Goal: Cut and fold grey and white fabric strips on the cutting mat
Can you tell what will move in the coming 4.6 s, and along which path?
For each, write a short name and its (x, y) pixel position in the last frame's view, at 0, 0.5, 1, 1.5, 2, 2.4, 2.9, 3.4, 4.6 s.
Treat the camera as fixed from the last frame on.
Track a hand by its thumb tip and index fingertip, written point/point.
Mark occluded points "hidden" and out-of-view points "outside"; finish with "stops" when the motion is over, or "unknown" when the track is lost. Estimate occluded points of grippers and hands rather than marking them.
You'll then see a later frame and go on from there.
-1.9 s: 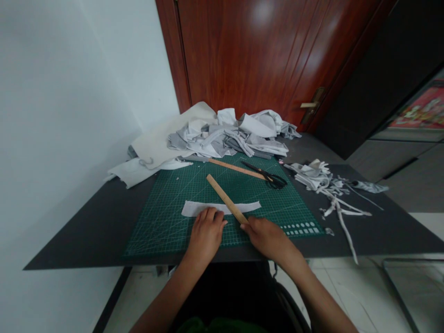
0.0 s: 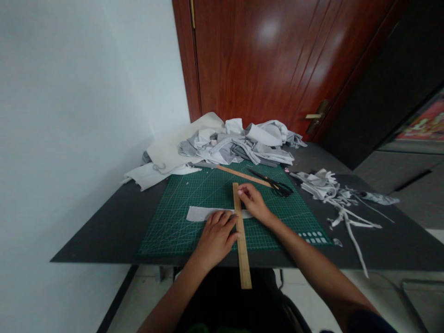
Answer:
pink tailor's chalk: (240, 192) (246, 190) (244, 191) (245, 191) (242, 194) (238, 200) (240, 196) (249, 203) (245, 213)
right hand: (238, 190)/(237, 189) (241, 189)/(242, 189) (239, 191)/(241, 191) (240, 191)/(241, 192) (239, 193)/(238, 196) (238, 199)/(233, 203) (239, 196)/(235, 196) (246, 205)/(247, 203) (242, 215)/(244, 216)

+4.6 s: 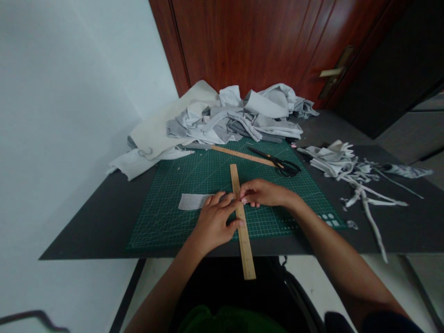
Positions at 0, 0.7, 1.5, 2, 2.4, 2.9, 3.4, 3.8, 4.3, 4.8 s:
wide wooden ruler: (240, 216) (241, 216) (240, 215) (241, 215) (241, 216) (241, 216) (240, 215) (240, 217) (248, 211) (256, 201)
long light grey fabric strip: (209, 201) (209, 201) (209, 201) (209, 201) (209, 201) (209, 201) (209, 201) (209, 201) (208, 200) (200, 204)
pink tailor's chalk: (243, 200) (243, 193) (242, 193) (244, 198) (246, 197) (245, 198) (256, 176) stops
left hand: (240, 222)/(243, 204) (240, 221)/(243, 203) (241, 222)/(244, 203) (240, 222)/(244, 203) (241, 222)/(244, 203) (241, 222)/(243, 203) (240, 220)/(243, 203) (231, 210)/(235, 202) (231, 209)/(230, 203) (226, 205)/(219, 194)
right hand: (240, 202)/(242, 203) (243, 194)/(242, 196) (243, 193)/(241, 195) (244, 198)/(242, 201) (244, 200)/(245, 202) (246, 198)/(243, 202) (254, 176)/(255, 178) (252, 176)/(251, 173) (240, 195)/(238, 193) (288, 170)/(281, 164)

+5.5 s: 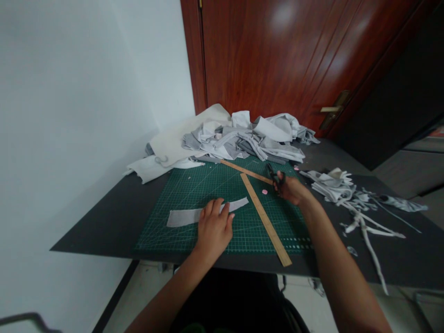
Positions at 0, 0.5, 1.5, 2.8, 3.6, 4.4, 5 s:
long light grey fabric strip: (199, 216) (199, 216) (207, 219) (207, 231) stops
black tailor's scissors: (275, 179) (261, 176) (260, 308) (244, 299) stops
left hand: (231, 214)/(231, 206) (225, 216)/(232, 214) (234, 229)/(238, 232) stops
right hand: (277, 172)/(274, 181) (264, 188)/(258, 176) (268, 321)/(256, 292) (247, 308)/(246, 285) (249, 311)/(249, 287) stops

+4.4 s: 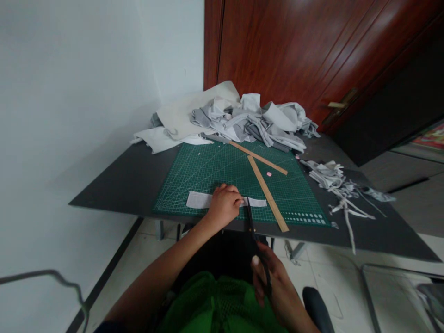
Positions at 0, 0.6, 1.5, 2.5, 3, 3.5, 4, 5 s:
wide wooden ruler: (266, 190) (266, 190) (266, 190) (266, 190) (266, 190) (266, 190) (283, 182) (285, 180)
long light grey fabric strip: (216, 201) (215, 201) (215, 200) (215, 200) (215, 200) (218, 198) (233, 195) (240, 195)
black tailor's scissors: (256, 246) (257, 246) (256, 245) (256, 240) (257, 239) (271, 245) (298, 228) (280, 271)
small light grey fabric piece: hidden hidden hidden (257, 200) (257, 200) (258, 200) (293, 191) (297, 191)
left hand: (240, 201)/(242, 204) (241, 201)/(242, 204) (241, 200)/(242, 204) (241, 201)/(242, 203) (241, 201)/(242, 203) (246, 204)/(241, 206) (251, 212)/(249, 212) (244, 206)/(245, 193)
right hand: (254, 255)/(250, 244) (254, 256)/(251, 243) (255, 257)/(252, 243) (255, 247)/(251, 238) (255, 248)/(253, 238) (282, 254)/(271, 251) (303, 232)/(301, 239) (299, 296)/(278, 270)

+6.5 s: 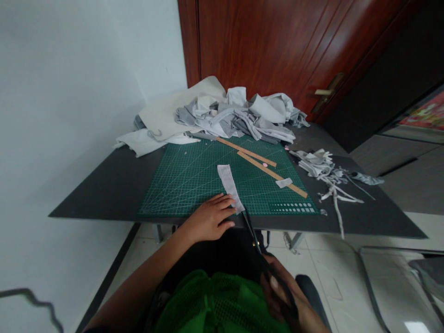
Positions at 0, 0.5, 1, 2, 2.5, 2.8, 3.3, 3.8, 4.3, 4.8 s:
black tailor's scissors: (264, 259) (259, 251) (260, 251) (263, 251) (263, 252) (263, 251) (264, 252) (264, 254) (265, 251) (269, 256)
left hand: (233, 224)/(238, 215) (233, 225)/(239, 218) (236, 229)/(239, 217) (239, 233)/(238, 200) stops
right hand: (271, 275)/(257, 261) (265, 265)/(255, 252) (264, 265)/(256, 251) (269, 267)/(263, 252) (268, 268)/(263, 253) (269, 267)/(263, 253) (269, 268)/(262, 253) (268, 272)/(261, 253) (269, 264)/(264, 251) (276, 270)/(268, 258)

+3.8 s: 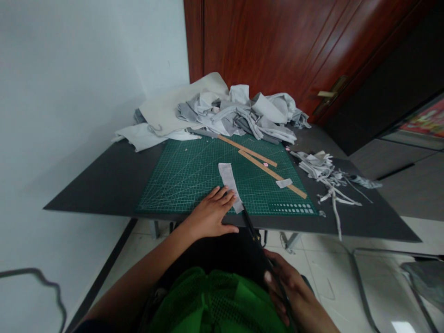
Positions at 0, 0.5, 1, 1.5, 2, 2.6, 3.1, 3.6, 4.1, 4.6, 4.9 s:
black tailor's scissors: (262, 253) (264, 250) (267, 255) (259, 246) (259, 246) (257, 247) (258, 248) (257, 248) (259, 246) (255, 238) (254, 237)
left hand: (238, 232)/(237, 199) (238, 233)/(237, 199) (235, 233)/(238, 206) (231, 233)/(239, 214) (235, 227)/(235, 202) (236, 229)/(235, 204) (236, 230)/(235, 204) (236, 230)/(236, 204) (237, 230)/(238, 209) (236, 231)/(238, 207) (237, 229)/(238, 206)
right hand: (266, 271)/(259, 252) (268, 263)/(262, 250) (275, 269)/(266, 257) (261, 258)/(257, 246) (259, 257)/(257, 245) (259, 261)/(256, 246) (260, 261)/(256, 247) (258, 265)/(254, 247) (261, 257)/(257, 247) (257, 246)/(255, 233) (254, 247)/(254, 234)

